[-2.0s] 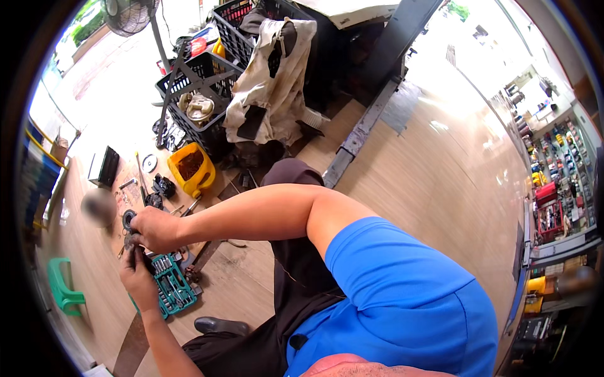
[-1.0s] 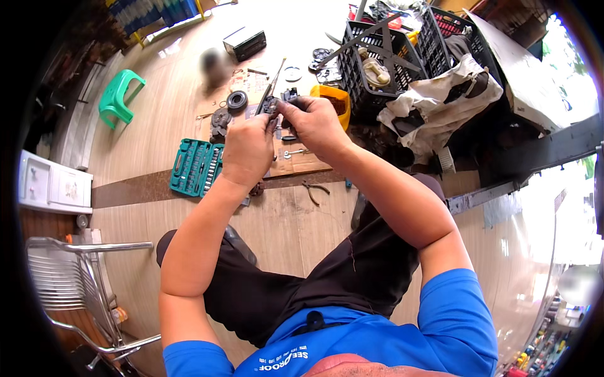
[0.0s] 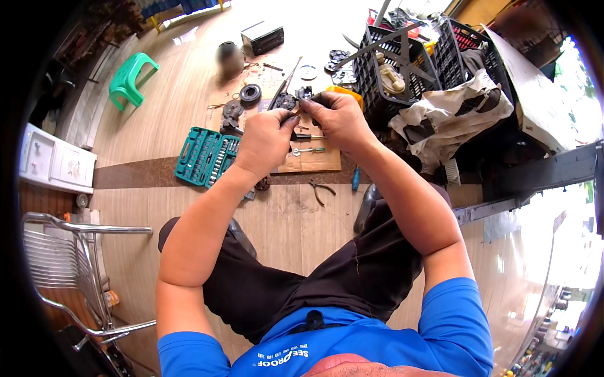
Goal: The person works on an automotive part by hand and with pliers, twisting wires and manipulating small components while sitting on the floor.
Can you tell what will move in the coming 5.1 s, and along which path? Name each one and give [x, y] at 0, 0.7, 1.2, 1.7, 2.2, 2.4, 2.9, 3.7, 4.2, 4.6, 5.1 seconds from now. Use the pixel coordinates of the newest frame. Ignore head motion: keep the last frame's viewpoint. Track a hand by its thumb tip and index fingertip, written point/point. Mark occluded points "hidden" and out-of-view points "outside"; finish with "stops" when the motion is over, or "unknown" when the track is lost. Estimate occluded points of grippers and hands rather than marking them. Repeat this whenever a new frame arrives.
twisted copper wire bundle: [297, 110] [297, 110] [298, 108] [302, 109] [297, 108] [298, 112] [295, 108] [296, 111] [288, 115] [278, 112] [279, 106]
left hand: [295, 118]/[292, 120] [297, 116]/[302, 119] [291, 118]/[296, 124] [295, 117]/[301, 122] [293, 119]/[293, 118] [291, 118]/[302, 126] [282, 121]/[283, 120] [291, 120]/[293, 123] [284, 122]/[283, 118] [267, 119]/[276, 120] [273, 112]/[279, 117]
right hand: [303, 103]/[302, 109] [301, 104]/[300, 108] [302, 100]/[301, 107] [303, 99]/[303, 105] [302, 99]/[297, 107] [302, 101]/[297, 108] [304, 102]/[300, 114] [302, 104]/[297, 111] [296, 107]/[296, 113] [289, 112]/[291, 109] [288, 103]/[292, 103]

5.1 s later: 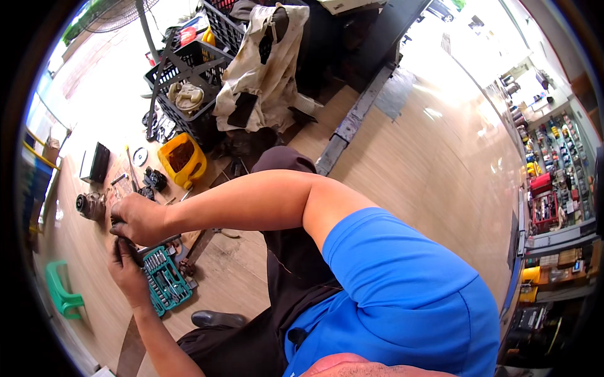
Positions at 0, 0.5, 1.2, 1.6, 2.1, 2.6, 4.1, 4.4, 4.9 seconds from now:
twisted copper wire bundle: [118, 235] [116, 233] [122, 227] [126, 230] [120, 224] [128, 227] [131, 232] [127, 230] [125, 237]
left hand: [121, 241]/[129, 236] [119, 242]/[122, 240] [125, 240]/[122, 232] [122, 240]/[133, 235] [123, 236]/[132, 236] [133, 232]/[134, 233] [137, 236]/[138, 236] [124, 236]/[134, 239] [129, 242]/[136, 241]
right hand: [116, 231]/[119, 226] [112, 227]/[110, 222] [121, 221]/[123, 223] [123, 224]/[123, 229] [128, 228]/[126, 227] [123, 220]/[129, 223] [125, 224]/[131, 221] [127, 228]/[131, 223] [133, 235]/[118, 226]

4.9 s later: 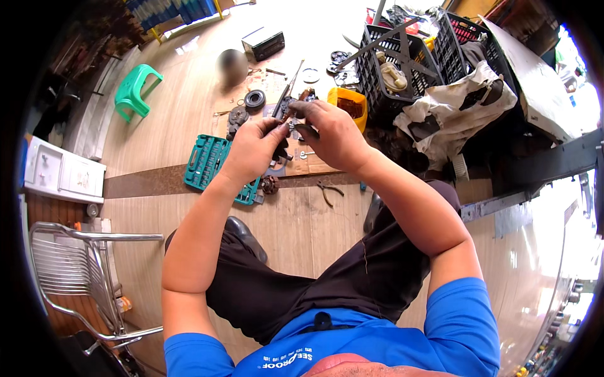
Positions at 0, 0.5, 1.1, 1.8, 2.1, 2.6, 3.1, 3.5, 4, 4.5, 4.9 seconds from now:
twisted copper wire bundle: [289, 120] [294, 125] [293, 131] [275, 138] [280, 133] [285, 150] [285, 140] [287, 148] [285, 137] [291, 150] [288, 146]
left hand: [287, 126]/[289, 132] [291, 131]/[284, 133] [287, 134]/[285, 141] [273, 142]/[268, 147] [276, 137]/[272, 141] [277, 154]/[272, 148] [284, 140]/[276, 148] [285, 149]/[278, 151] [281, 137]/[275, 149] [281, 154]/[282, 144] [283, 154]/[278, 143]
right hand: [301, 126]/[296, 106] [308, 130]/[305, 124] [296, 144]/[301, 139] [291, 149]/[292, 147] [291, 148]/[291, 147] [294, 161]/[297, 156] [294, 152]/[298, 149] [295, 159]/[298, 157] [297, 154]/[297, 152] [298, 161]/[299, 156] [298, 160]/[304, 153]

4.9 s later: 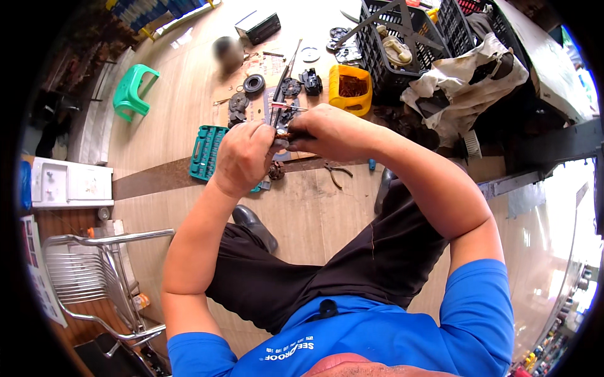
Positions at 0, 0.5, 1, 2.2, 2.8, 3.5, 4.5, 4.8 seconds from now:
left hand: [277, 143]/[270, 133] [282, 128]/[275, 137] [273, 121]/[272, 139] [282, 133]/[274, 129] [281, 133]/[273, 128] [272, 121]/[275, 137] [280, 139]/[270, 139] [276, 133]/[269, 136]
right hand: [295, 149]/[300, 140] [297, 142]/[304, 138] [298, 140]/[295, 123] [296, 136]/[304, 130] [291, 142]/[303, 134] [303, 133]/[301, 120] [294, 144]/[294, 134] [291, 139]/[295, 131]

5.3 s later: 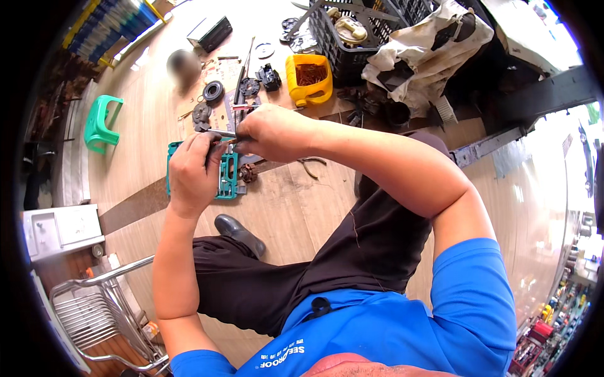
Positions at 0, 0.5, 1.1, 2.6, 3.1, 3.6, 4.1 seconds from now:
left hand: [223, 144]/[216, 139] [217, 138]/[215, 146] [225, 154]/[215, 154] [225, 150]/[218, 149] [222, 138]/[217, 151] [216, 137]/[227, 151] [224, 154]/[216, 139]
right hand: [240, 150]/[253, 144] [245, 147]/[255, 139] [243, 163]/[253, 156] [252, 153]/[256, 145] [251, 150]/[254, 134] [245, 145]/[255, 135] [251, 156]/[254, 146]

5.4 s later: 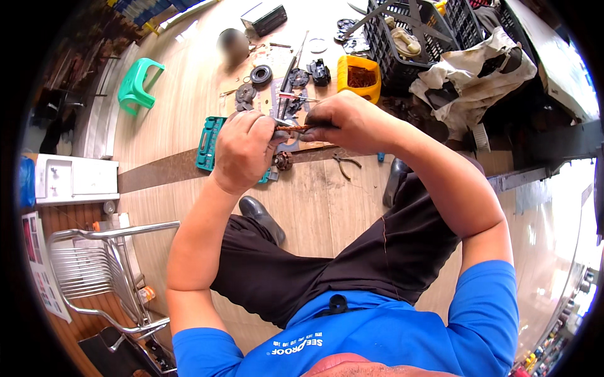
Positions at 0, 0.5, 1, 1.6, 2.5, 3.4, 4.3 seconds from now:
twisted copper wire bundle: [291, 128] [288, 123] [292, 123] [291, 138] [293, 131] [283, 130] [280, 138]
left hand: [281, 134]/[272, 121] [279, 122]/[272, 129] [281, 121]/[268, 135] [283, 140]/[273, 124] [283, 128]/[276, 142] [262, 127]/[259, 134] [257, 137]/[259, 125]
right hand: [309, 137]/[318, 131] [317, 124]/[319, 120] [309, 128]/[315, 122] [310, 150]/[313, 148] [318, 134]/[322, 130] [298, 139]/[311, 128] [295, 152]/[300, 142]

